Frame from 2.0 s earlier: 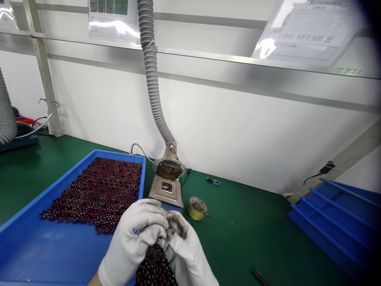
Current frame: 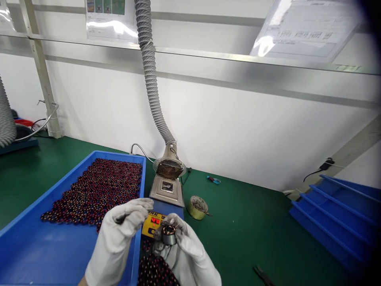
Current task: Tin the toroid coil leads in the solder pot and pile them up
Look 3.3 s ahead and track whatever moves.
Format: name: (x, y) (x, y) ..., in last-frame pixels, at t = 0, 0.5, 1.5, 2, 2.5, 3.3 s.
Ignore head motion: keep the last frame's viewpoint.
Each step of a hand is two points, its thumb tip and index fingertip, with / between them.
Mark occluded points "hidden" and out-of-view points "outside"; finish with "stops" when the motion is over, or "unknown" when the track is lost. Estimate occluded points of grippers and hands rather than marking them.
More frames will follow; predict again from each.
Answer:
toroid coil with metal rim: (169, 234) (167, 239) (170, 231) (163, 232) (166, 234) (161, 237)
left hand: (146, 216)/(149, 215) (155, 226)/(155, 225) (151, 233)/(160, 237) (161, 213)/(165, 211) (160, 216)/(157, 211) (158, 220)/(161, 219)
right hand: (177, 232)/(171, 219) (171, 221)/(170, 225) (170, 227)/(176, 226) (167, 240)/(165, 240) unknown

